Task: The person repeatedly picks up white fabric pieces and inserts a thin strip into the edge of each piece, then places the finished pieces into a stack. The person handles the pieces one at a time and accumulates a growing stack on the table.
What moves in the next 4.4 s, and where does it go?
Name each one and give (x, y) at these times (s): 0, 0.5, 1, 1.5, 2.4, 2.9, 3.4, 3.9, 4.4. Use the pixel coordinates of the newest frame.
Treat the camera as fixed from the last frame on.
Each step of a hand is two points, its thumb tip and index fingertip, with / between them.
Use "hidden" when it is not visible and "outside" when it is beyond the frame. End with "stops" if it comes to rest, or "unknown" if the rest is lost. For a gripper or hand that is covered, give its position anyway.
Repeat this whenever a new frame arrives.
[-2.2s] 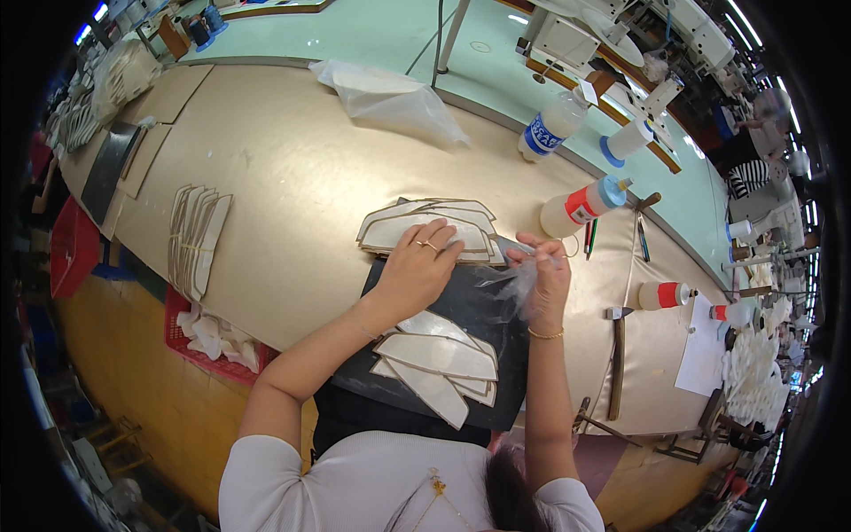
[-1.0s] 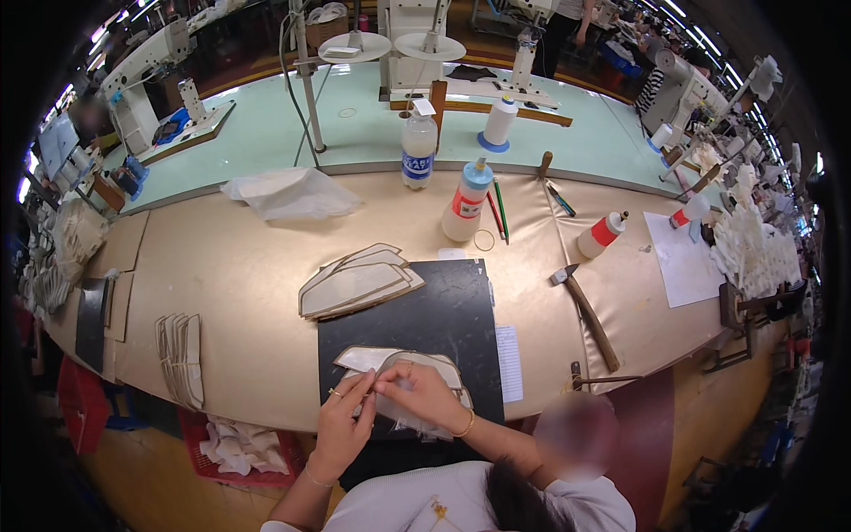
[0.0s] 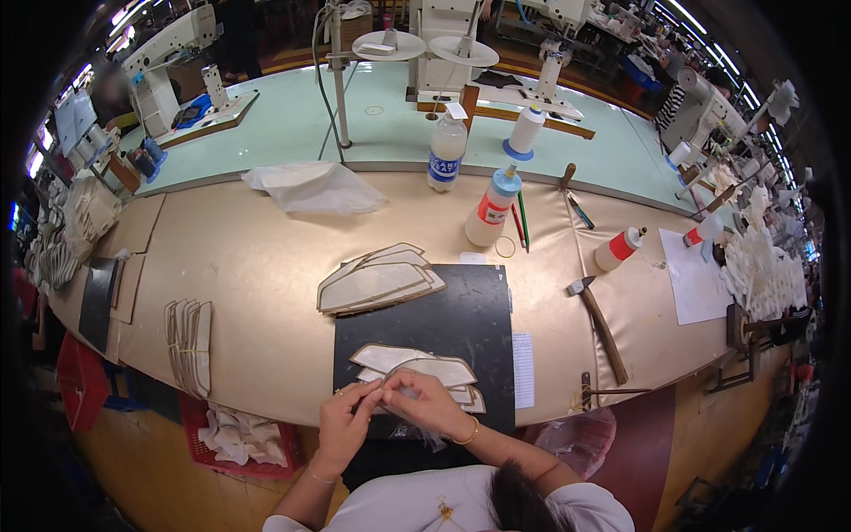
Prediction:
clear plastic film bunch: (425, 428) (423, 425) (416, 424) (414, 422) (416, 420) (471, 413) (470, 410) (504, 397) (548, 377)
white brown-edged fabric piece: (410, 375) (409, 374) (400, 377) (402, 374) (406, 375) (404, 380) (405, 385) (400, 361) (398, 308)
left hand: (377, 394)/(380, 381) (378, 398)/(383, 377) (370, 387)/(377, 383) (376, 395)/(378, 379) (377, 389)/(385, 389) (357, 382)/(362, 379) (358, 383)/(362, 380) (335, 363)/(338, 359) (370, 300)/(377, 294)
right hand: (384, 394)/(383, 394) (388, 391)/(388, 391) (390, 400)/(391, 400) (382, 389)/(384, 392) (399, 397)/(408, 399) (452, 375)/(470, 379) (429, 387)/(455, 378) (491, 353)/(514, 357) (550, 331)/(563, 340)

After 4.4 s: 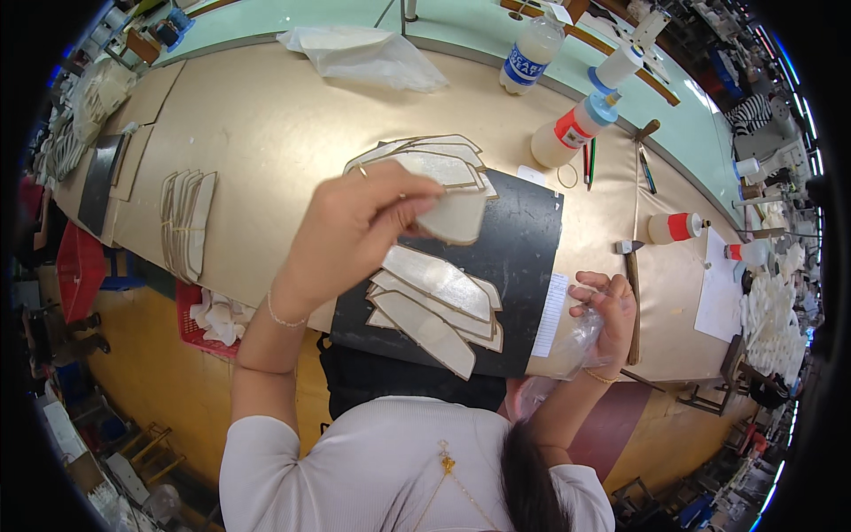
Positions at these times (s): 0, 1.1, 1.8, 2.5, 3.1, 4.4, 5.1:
clear plastic film bunch: (580, 339) (457, 289) (453, 289) (453, 289) (448, 295) (490, 321) (563, 338)
white brown-edged fabric piece: (445, 213) (418, 164) stops
white brown-edged fabric piece: (436, 279) (458, 239) (454, 242) (452, 243) (452, 248) (441, 280) (418, 240)
left hand: (416, 195)/(426, 189) (414, 279)/(421, 259) (410, 287)/(421, 265) (406, 285)/(419, 263) (416, 286)/(421, 275) (413, 270)/(413, 260) (332, 229)/(340, 225)
right hand: (598, 290)/(607, 304) (435, 280)/(435, 274) (427, 282)/(429, 277) (424, 282)/(427, 278) (426, 291)/(432, 292) (467, 283)/(494, 280) (592, 300)/(599, 300)

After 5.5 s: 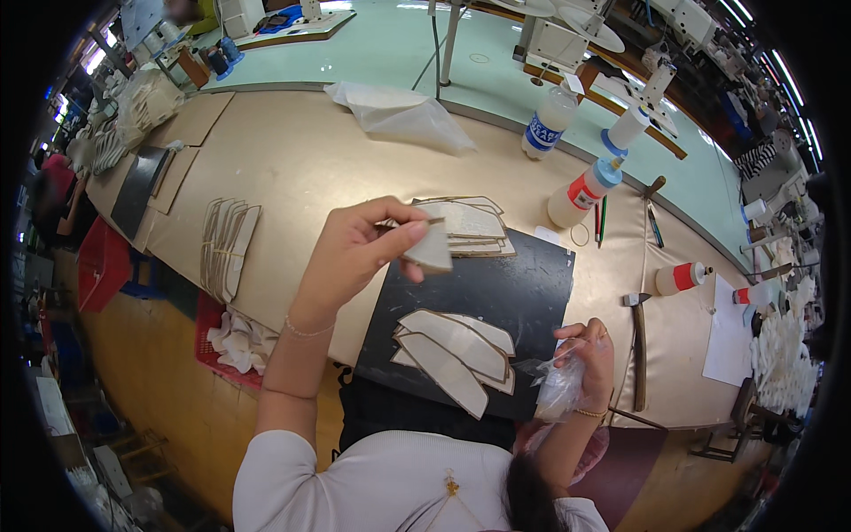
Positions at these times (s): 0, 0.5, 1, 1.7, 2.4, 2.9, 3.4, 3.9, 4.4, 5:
clear plastic film bunch: (558, 386) (549, 389) (519, 388) (480, 372) (440, 375) (435, 360) (452, 380) (487, 380) (504, 383) (574, 364)
white brown-edged fabric piece: (428, 243) (453, 225) (453, 225) (453, 225) (453, 225) (453, 225) (453, 225) (453, 225) (453, 225) hidden
white brown-edged fabric piece: (444, 374) (444, 374) (459, 346) (487, 320) (478, 310) (478, 315) (473, 312) (454, 320) (462, 317) (446, 217)
left hand: (415, 226)/(422, 222) (410, 283)/(397, 257) (433, 344)/(425, 335) (449, 336)/(455, 313) (405, 316)/(406, 311) (404, 313)/(399, 307) (405, 319)/(404, 313) (388, 298)/(385, 291) (394, 294)/(395, 289) (389, 254)/(373, 229)
right hand: (579, 339)/(589, 343) (561, 336)/(574, 340) (519, 338)/(522, 339) (459, 328)/(461, 328) (422, 333)/(425, 326) (428, 322)/(439, 326) (423, 330)/(433, 335) (480, 331)/(485, 326) (490, 339)/(499, 342) (597, 323)/(598, 330)

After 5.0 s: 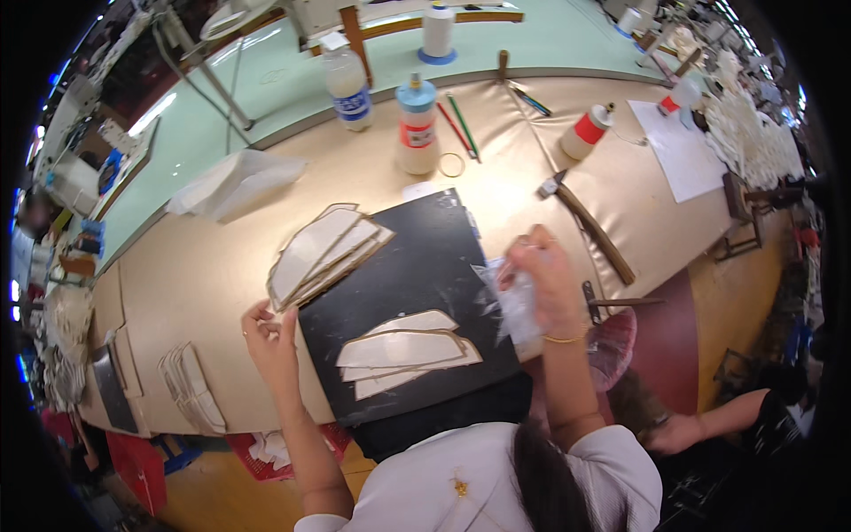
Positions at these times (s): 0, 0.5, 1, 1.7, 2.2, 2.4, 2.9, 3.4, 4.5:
clear plastic film bunch: (513, 303) (402, 395) (435, 394) (427, 385) (424, 384) (428, 385) (496, 326) (582, 277) (426, 388)
white brown-edged fabric piece: (402, 350) (412, 339) (395, 350) (391, 350) (387, 355) (390, 348) (381, 324) (314, 252) (318, 249)
white brown-edged fabric piece: hidden hidden hidden hidden hidden hidden hidden (395, 357) (394, 340)
left hand: (293, 316)/(267, 305) (357, 367)/(344, 353) (372, 378)/(370, 361) (380, 371)/(381, 359) (364, 364)/(371, 355) (379, 369)/(387, 357) (320, 354)/(323, 341) (287, 301)/(259, 293) (371, 370)/(368, 349)
right hand: (509, 249)/(518, 252) (379, 385)/(380, 377) (381, 374)/(383, 369) (386, 368)/(387, 367) (396, 362)/(404, 361) (391, 359)/(404, 359) (487, 282)/(504, 285) (596, 222)/(604, 235) (378, 357)/(379, 356)

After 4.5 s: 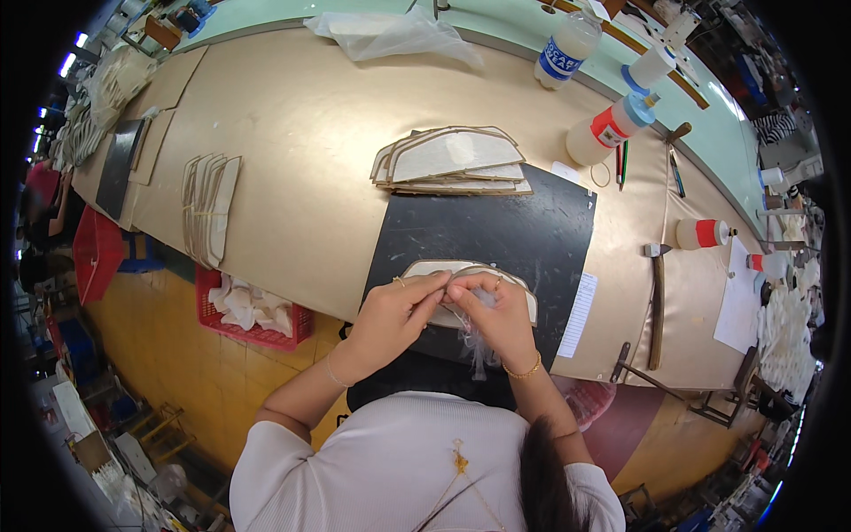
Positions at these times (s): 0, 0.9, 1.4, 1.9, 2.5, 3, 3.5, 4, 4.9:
clear plastic film bunch: (476, 346) (472, 354) (469, 348) (578, 353) (633, 354) (594, 347) (499, 378) (476, 360) (491, 361)
white brown-edged fabric piece: (472, 282) (468, 277) (477, 279) (476, 288) (472, 260) (469, 155) stops
white brown-edged fabric piece: hidden hidden hidden (507, 314) (507, 314) (507, 314) (482, 299) stops
left hand: (437, 297)/(447, 275) (426, 283)/(433, 279) (431, 296)/(438, 288) (398, 264)/(405, 259) (420, 250)/(430, 234) (433, 264)/(419, 231) (444, 294)/(445, 282) (441, 312)/(456, 295) (448, 300)/(457, 293)
right hand: (453, 289)/(450, 288) (459, 308)/(458, 312) (458, 303)/(460, 309) (605, 312)/(607, 319) (666, 322)/(665, 332) (606, 312)/(613, 307) (458, 329)/(459, 322) (456, 304)/(453, 309) (483, 308)/(493, 321)

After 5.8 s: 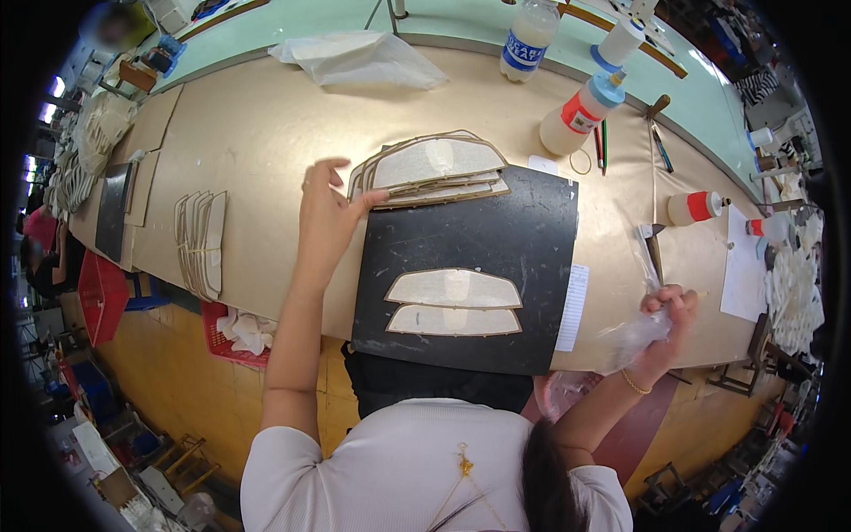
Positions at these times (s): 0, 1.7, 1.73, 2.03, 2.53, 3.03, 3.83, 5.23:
clear plastic film bunch: (638, 332) (469, 364) (469, 364) (465, 363) (482, 357) (636, 344) (528, 351) (461, 375)
white brown-edged fabric piece: (453, 289) (477, 293) (476, 294) (469, 286) (462, 298) (485, 215) (433, 166) (433, 166)
white brown-edged fabric piece: (453, 321) (453, 321) (453, 321) (453, 321) (453, 321) (453, 321) (452, 318) (461, 294)
left hand: (384, 199)/(355, 173) (428, 321)/(434, 307) (429, 321)/(435, 308) (426, 312)/(429, 306) (422, 305)/(423, 299) (397, 184)/(399, 181) (417, 326)/(410, 298) (417, 311)/(424, 307)
right hand: (676, 296)/(674, 309) (442, 315)/(444, 316) (442, 316)/(444, 317) (444, 326)/(451, 325) (465, 318)/(477, 328) (674, 305)/(671, 317) (515, 328)/(527, 314) (437, 322)/(449, 325)

